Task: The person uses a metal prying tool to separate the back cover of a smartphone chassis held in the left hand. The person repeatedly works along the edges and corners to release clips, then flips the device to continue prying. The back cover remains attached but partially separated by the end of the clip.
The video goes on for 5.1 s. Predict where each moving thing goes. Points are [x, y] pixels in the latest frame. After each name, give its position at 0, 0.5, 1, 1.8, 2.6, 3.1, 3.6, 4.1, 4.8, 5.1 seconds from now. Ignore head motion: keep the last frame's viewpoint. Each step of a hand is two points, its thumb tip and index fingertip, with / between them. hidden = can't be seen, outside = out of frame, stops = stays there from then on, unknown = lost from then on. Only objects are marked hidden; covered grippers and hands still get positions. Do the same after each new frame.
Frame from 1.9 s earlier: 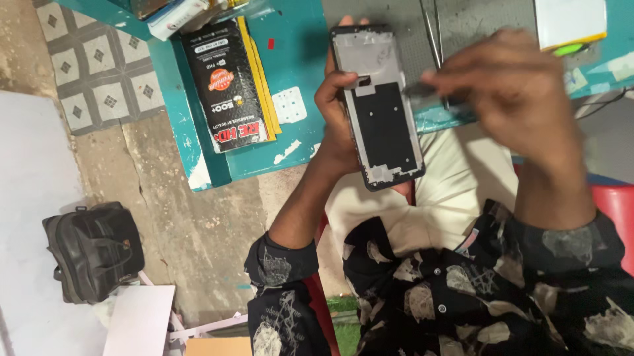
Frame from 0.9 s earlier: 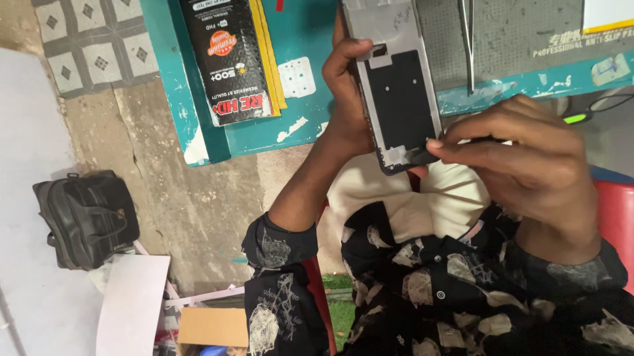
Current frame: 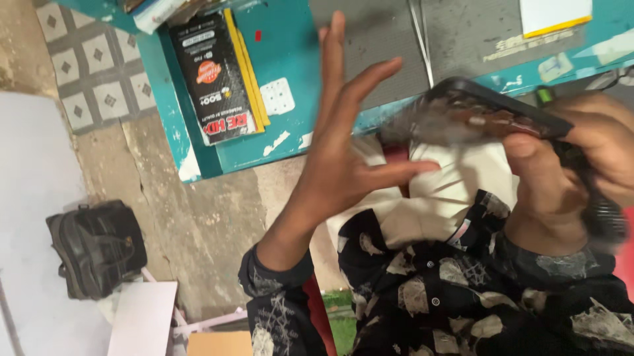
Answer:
smartphone chassis: [475, 114] [436, 148] [435, 151] [432, 144] [480, 66] [498, 85] [482, 109] [477, 110] [482, 105] [476, 103]
green and black toothbrush: [577, 166] [530, 156] [519, 161] [517, 147] [572, 128] [560, 122] [507, 90] [491, 98] [508, 83] [501, 76]
left hand: [427, 177]/[387, 70] [439, 144]/[437, 120] [437, 142]/[428, 124] [432, 134]/[428, 113] [420, 158]/[413, 111] [396, 112]/[401, 92] [402, 107]/[415, 86] [397, 105]/[409, 85] stops
right hand: [504, 143]/[513, 127] [467, 139]/[476, 133] [462, 146]/[471, 134] [465, 144]/[474, 130] [452, 148]/[453, 121] [438, 175]/[438, 137] [452, 96]/[465, 75] [445, 101]/[440, 96] [469, 91]/[447, 86] [445, 108]/[428, 106]

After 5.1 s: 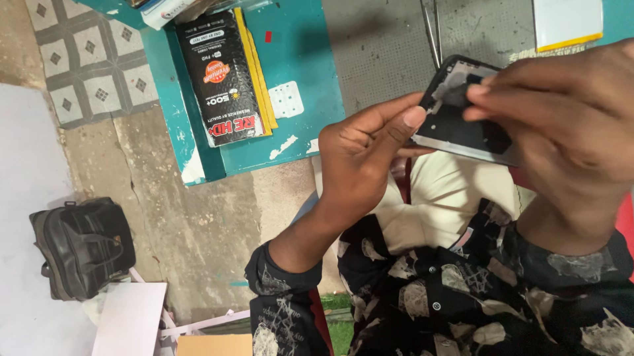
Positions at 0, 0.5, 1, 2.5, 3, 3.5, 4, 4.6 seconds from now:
smartphone chassis: [493, 119] [488, 119] [489, 130] [435, 106] [426, 93] [428, 91] [437, 91] [462, 86]
green and black toothbrush: [525, 95] [508, 103] [520, 110] [540, 166] [517, 173] [515, 167] [481, 176] [499, 175]
left hand: [413, 120]/[424, 100] [408, 118]/[419, 99] [415, 119]/[425, 101] [364, 90]/[370, 68] [371, 100]/[376, 71] [372, 89]/[376, 63] [435, 163]/[370, 34] [406, 289]/[443, 262]
right hand: [464, 123]/[449, 121] [467, 118]/[460, 110] [492, 113]/[465, 111] [497, 142]/[492, 142] [486, 147]/[478, 147] [485, 144]/[477, 147] [484, 138]/[474, 153] [510, 138]/[494, 151]

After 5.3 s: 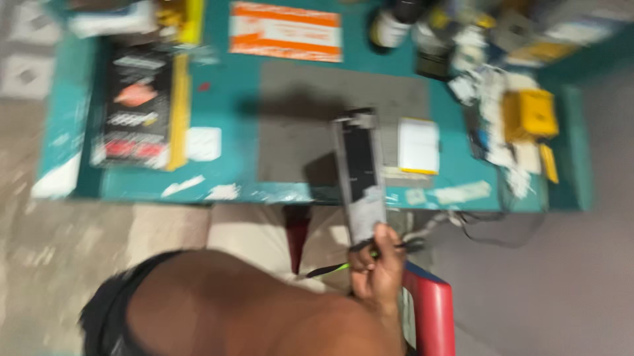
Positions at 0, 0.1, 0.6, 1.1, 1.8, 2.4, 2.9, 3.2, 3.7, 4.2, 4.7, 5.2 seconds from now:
smartphone chassis: [361, 178] [376, 167] [365, 165] [367, 162] [316, 148] [304, 134] [310, 135] [309, 123] [316, 124] [318, 120] [318, 127] [324, 122]
green and black toothbrush: [369, 257] [372, 248] [374, 244] [373, 243] [323, 240] [376, 195] [420, 158] [413, 181] [389, 128] [431, 102] stops
metal tweezers: [370, 91] [370, 91] [370, 91] [370, 91] [370, 91] [370, 91] [412, 123] [422, 103] stops
left hand: outside/[459, 338] outside/[456, 351] outside/[433, 319] [355, 260]/[334, 134] [321, 216]/[322, 85] [314, 201]/[312, 110] [313, 202]/[314, 115] [319, 192]/[313, 103] [317, 189]/[320, 101] [318, 188]/[321, 95] [319, 191]/[323, 102] [323, 193]/[331, 101]
right hand: [384, 223]/[378, 232] [392, 218]/[387, 230] [390, 218]/[377, 220] [388, 216]/[376, 219] [332, 198]/[321, 218] [349, 180]/[362, 170] [401, 135]/[409, 116] [406, 166]/[429, 129] [398, 118]/[392, 113] unknown

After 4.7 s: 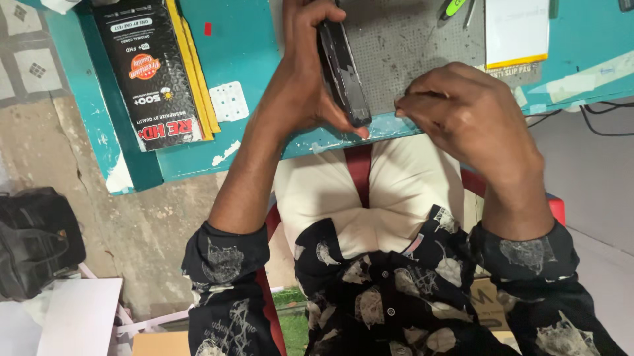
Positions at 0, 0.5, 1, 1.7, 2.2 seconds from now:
smartphone chassis: [342, 57] [344, 50] [344, 60] [341, 42] [345, 36]
left hand: [368, 137]/[334, 20] [371, 141]/[341, 15] [370, 148]/[344, 18] [369, 132]/[341, 4] [371, 127]/outside
right hand: [405, 116]/[401, 108] [414, 119]/[419, 108] [600, 24]/[604, 9] outside unknown

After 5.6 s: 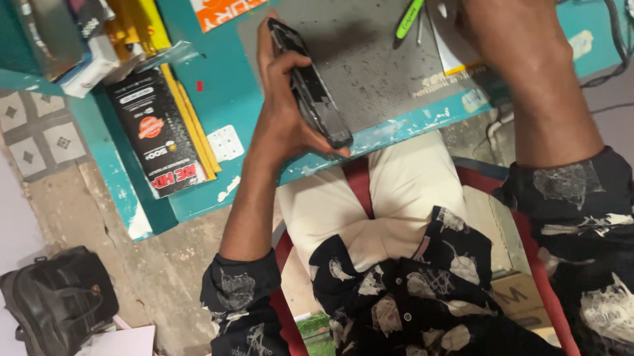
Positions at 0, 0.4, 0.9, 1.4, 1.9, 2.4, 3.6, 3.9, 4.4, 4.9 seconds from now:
smartphone chassis: [311, 84] [306, 86] [303, 96] [303, 100] [298, 88] [299, 90] [302, 86] [297, 86] [294, 82] [291, 79]
green and black toothbrush: [413, 10] [464, 23] [463, 36] [462, 49] stops
metal tweezers: [420, 20] [413, 20] [441, 41] [402, 117] [393, 135] [381, 143] [358, 118] [342, 105] [314, 86] [318, 60]
left hand: [355, 155]/[302, 58] [351, 156]/[295, 61] [355, 162]/[295, 73] [352, 162]/[291, 78] [334, 149]/[274, 57] [332, 151]/[280, 62] [333, 145]/[284, 66] [333, 144]/[278, 60] [332, 142]/[275, 52] [328, 142]/[269, 48]
right hand: [469, 14]/[465, 4] [449, 24]/[451, 12] [433, 38]/[440, 22] [385, 124]/[397, 107] [375, 138]/[379, 124] [367, 142]/[366, 128] [342, 118]/[340, 101] [330, 103]/[326, 87] [311, 82]/[301, 66] [296, 54]/[297, 59]

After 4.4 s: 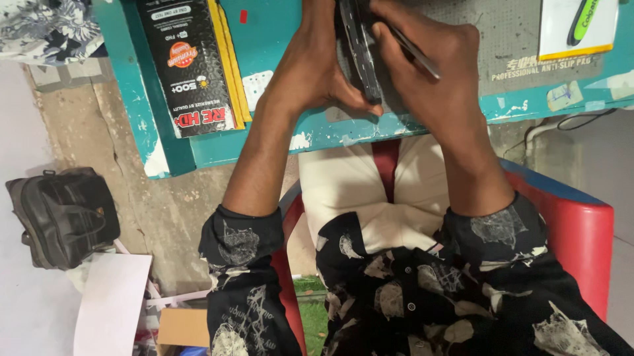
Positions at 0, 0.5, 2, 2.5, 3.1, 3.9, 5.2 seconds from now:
smartphone chassis: [356, 28] [354, 23] [359, 30] [359, 36] [360, 43] [362, 41] [358, 30]
metal tweezers: [398, 36] outside [451, 123] [465, 116] [455, 125] [443, 130] [441, 5]
left hand: [379, 109]/outside [375, 109]/outside [377, 110]/outside [375, 110]/[346, 0] [376, 111]/[345, 16] [379, 115]/[345, 2] [379, 110]/outside
right hand: [386, 31]/[381, 7] outside [420, 112]/[413, 98] [431, 109]/[420, 100] [425, 114]/[416, 104] [413, 112]/[410, 95] [400, 7]/[391, 3]

